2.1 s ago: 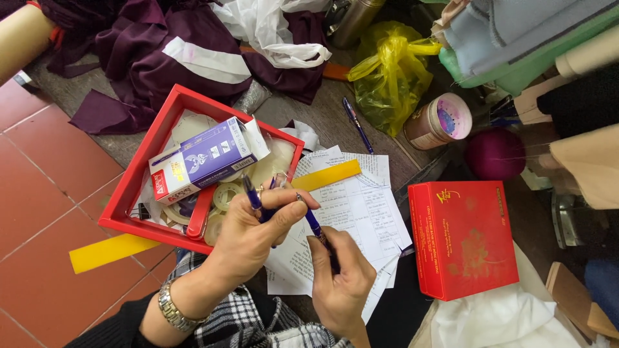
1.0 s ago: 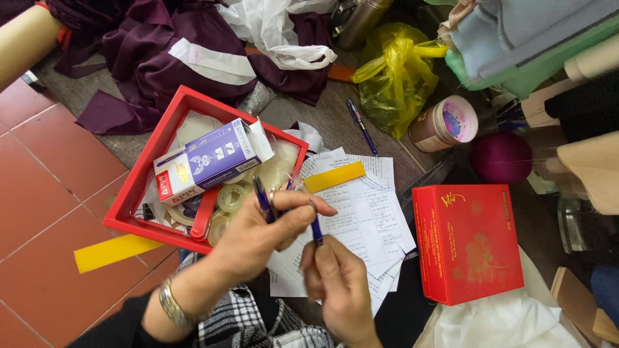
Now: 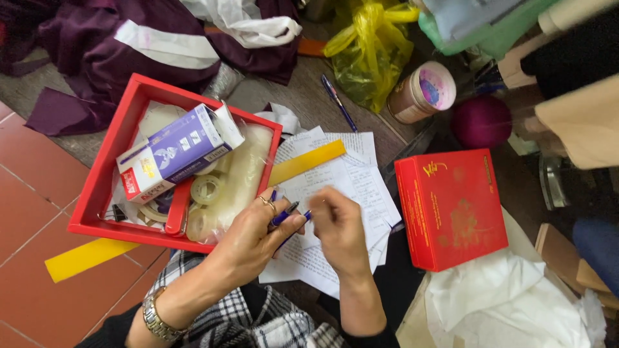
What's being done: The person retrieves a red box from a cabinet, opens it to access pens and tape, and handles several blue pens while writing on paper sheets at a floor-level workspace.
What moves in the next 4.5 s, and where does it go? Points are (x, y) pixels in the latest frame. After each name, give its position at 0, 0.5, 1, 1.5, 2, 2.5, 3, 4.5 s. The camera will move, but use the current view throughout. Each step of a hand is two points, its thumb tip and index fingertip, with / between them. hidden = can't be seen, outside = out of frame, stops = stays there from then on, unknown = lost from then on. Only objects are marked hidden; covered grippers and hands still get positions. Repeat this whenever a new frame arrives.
blue gel pen: (302, 218) (304, 217) (311, 229) (306, 222) (306, 237) (315, 236) (319, 232) (304, 215)
blue gel pen: (280, 218) (275, 235) (271, 233) (281, 236) (272, 222) (270, 226) (277, 228) (236, 184)
left hand: (301, 216)/(292, 236) (297, 238)/(290, 230) (303, 233)/(290, 265) (302, 236)/(292, 226) (299, 238)/(281, 267) (308, 246)/(287, 270) (309, 239)/(288, 262) (274, 188)/(283, 184)
right hand: (320, 192)/(320, 213) (325, 193)/(336, 226) (332, 205)/(313, 221) (323, 205)/(326, 225) (317, 214)/(329, 245) (327, 212)/(333, 241) (328, 206)/(336, 238) (316, 225)/(305, 214)

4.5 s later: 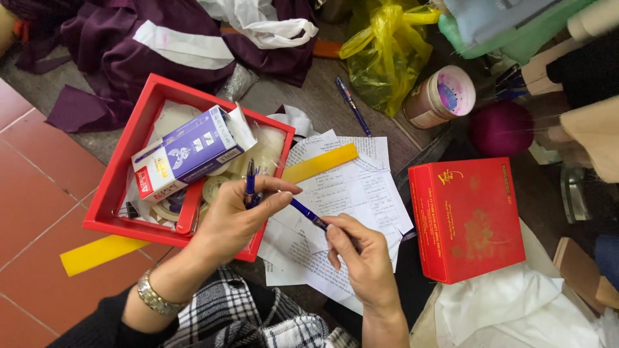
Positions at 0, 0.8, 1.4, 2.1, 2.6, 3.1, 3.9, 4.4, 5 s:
blue gel pen: (317, 220) (329, 219) (347, 220) (369, 225) (351, 223) (330, 222) (327, 223) (323, 226) (324, 229)
blue gel pen: (251, 187) (240, 188) (233, 183) (221, 180) (238, 188) (253, 195) (264, 196) stops
left hand: (288, 192)/(296, 188) (276, 193)/(280, 205) (270, 187)/(272, 199) (259, 180)/(261, 196) (274, 190)/(271, 207) (288, 197)/(288, 210) (288, 201)/(287, 214) (288, 202)/(280, 218) (287, 198)/(269, 233)
right hand: (329, 231)/(318, 219) (344, 233)/(343, 222) (359, 233)/(363, 223) (384, 237)/(391, 228) (365, 234)/(371, 225) (336, 233)/(339, 223) (334, 234)/(337, 219) (334, 234)/(328, 226) (327, 238)/(329, 225)

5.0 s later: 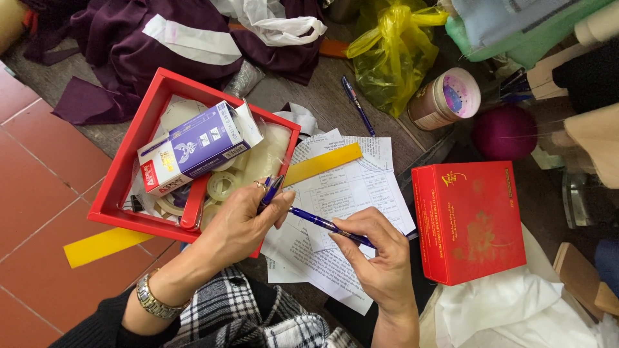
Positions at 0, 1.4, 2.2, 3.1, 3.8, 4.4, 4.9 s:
blue gel pen: (329, 225) (320, 225) (320, 227) (320, 230) (333, 241) (335, 205) (335, 205)
blue gel pen: (270, 194) (268, 196) (266, 197) (266, 211) (270, 229) (246, 220) (245, 214)
left hand: (293, 194)/(273, 228) (293, 201)/(270, 231) (292, 202)/(266, 228) (291, 208)/(262, 227) (290, 230)/(279, 247) (269, 210)/(251, 233) (267, 204)/(254, 229)
right hand: (331, 235)/(334, 222) (333, 232)/(330, 227) (326, 238)/(327, 224) (330, 238)/(325, 228) (307, 241)/(297, 229) (318, 203)/(314, 200) (319, 203)/(315, 201)

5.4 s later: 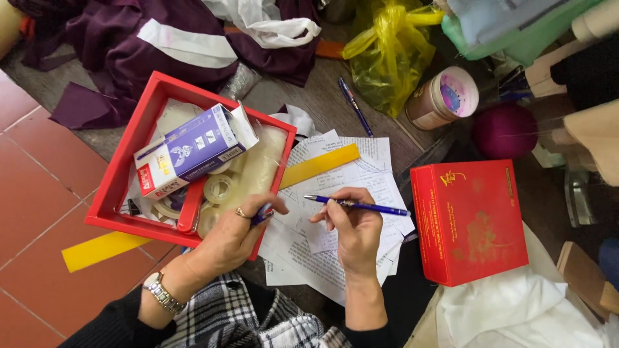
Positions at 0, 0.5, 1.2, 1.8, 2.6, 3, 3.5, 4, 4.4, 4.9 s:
blue gel pen: (356, 205) (344, 212) (308, 225) (287, 240) (282, 225) (282, 229) (310, 192) (349, 111) (288, 93) (254, 125)
blue gel pen: (259, 217) (261, 218) (258, 225) (268, 221) (263, 203) (266, 210) (223, 183) (297, 125) (261, 123) (295, 131)
purple and white pen box: (192, 151) (192, 151) (192, 151) (192, 151) (192, 151) (192, 151) (192, 151) (188, 137) (198, 144) (219, 155)
left hand: (266, 220)/(284, 201) (284, 221)/(289, 218) (288, 230)/(276, 235) (283, 218)/(260, 233) (281, 201)/(269, 215) (282, 205)/(261, 221) (235, 149)/(270, 162) (230, 153)/(224, 130) (220, 184)/(198, 113) (240, 190)/(224, 116)
right hand: (332, 201)/(334, 197) (341, 205)/(325, 206) (327, 224)/(311, 214) (283, 241)/(286, 249) (293, 228)/(284, 236) (289, 228)/(283, 239) (299, 212)/(295, 209) (321, 125)/(314, 122) (286, 111)/(286, 112) (257, 140)/(257, 126)

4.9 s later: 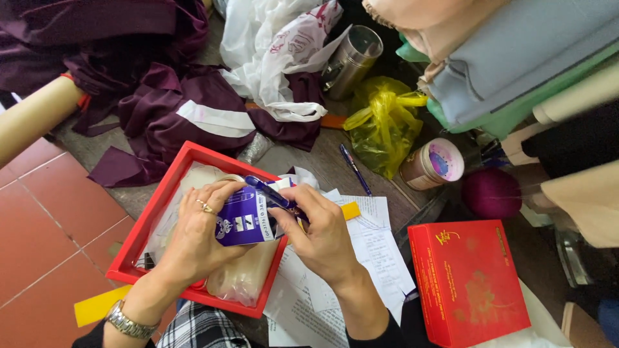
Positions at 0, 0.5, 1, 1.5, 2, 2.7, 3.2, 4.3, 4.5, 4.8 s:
blue gel pen: (274, 196) (409, 203) (326, 226) (356, 159) (378, 179) (385, 192) (398, 208) (394, 229) (393, 234) (394, 235)
blue gel pen: (305, 199) (335, 206) (287, 219) (292, 167) (330, 148) (318, 173) (335, 218) (340, 241) (340, 246) (327, 234)
blue gel pen: (355, 169) (355, 169) (355, 169) (366, 158) (349, 170) (367, 173) stops
purple and white pen box: (237, 217) (242, 227) (246, 232) stops
clear blue pen cap: (346, 156) (346, 156) (346, 156) (362, 149) (343, 151) (340, 178) (368, 208) (346, 238) (345, 243) (333, 228)
left hand: (252, 249)/(244, 184) (253, 257)/(259, 197) (292, 205)/(307, 216) (305, 175)/(311, 178) (348, 150)/(354, 162) (342, 170)/(344, 188) (348, 227)/(354, 223) (330, 255)/(335, 265) (329, 257)/(336, 274) (324, 254)/(331, 273)
right hand: (275, 209)/(276, 198) (365, 211)/(369, 217) (312, 232)/(318, 233) (364, 173)/(372, 173) (356, 187)/(346, 187) (358, 189)/(356, 173) (363, 223)/(353, 210) (365, 228)/(349, 226) (366, 230)/(349, 233) (364, 230)/(345, 223)

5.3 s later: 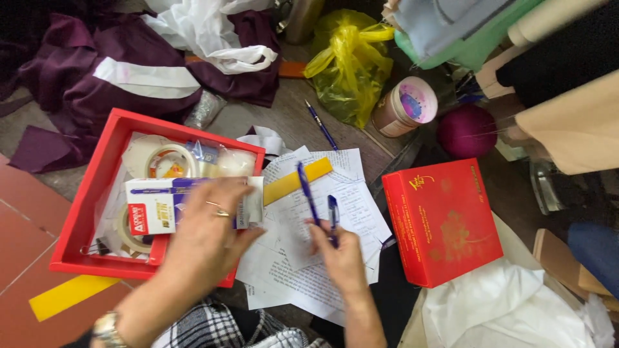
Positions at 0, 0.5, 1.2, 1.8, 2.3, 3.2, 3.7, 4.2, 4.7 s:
blue gel pen: (334, 220) (307, 228) (322, 195) (324, 200) (323, 215) (272, 239) (281, 255) (271, 244) (303, 212)
blue gel pen: (309, 196) (289, 216) (286, 227) (286, 227) (290, 208) hidden hidden hidden hidden
purple and white pen box: (192, 205) (189, 202) (196, 207) (195, 207) (196, 203) (227, 222) (225, 225) (232, 225) (242, 217)
clear blue pen cap: (303, 178) (282, 203) (281, 205) (281, 205) (280, 197) hidden hidden hidden hidden
left hand: (261, 231)/(253, 194) (188, 238)/(192, 169) (185, 239)/(185, 176) (194, 243)/(191, 177) (186, 245)/(176, 170) (217, 247)/(221, 189) (215, 247)/(216, 188) (224, 246)/(223, 191) (237, 247)/(229, 186)
right hand: (308, 228)/(301, 220) (295, 241)/(303, 244) (328, 208)/(328, 199) (320, 211)/(317, 209) (300, 234)/(303, 240) (256, 258)/(262, 236) (274, 249)/(258, 229) (271, 248)/(260, 231) (280, 216)/(276, 177)

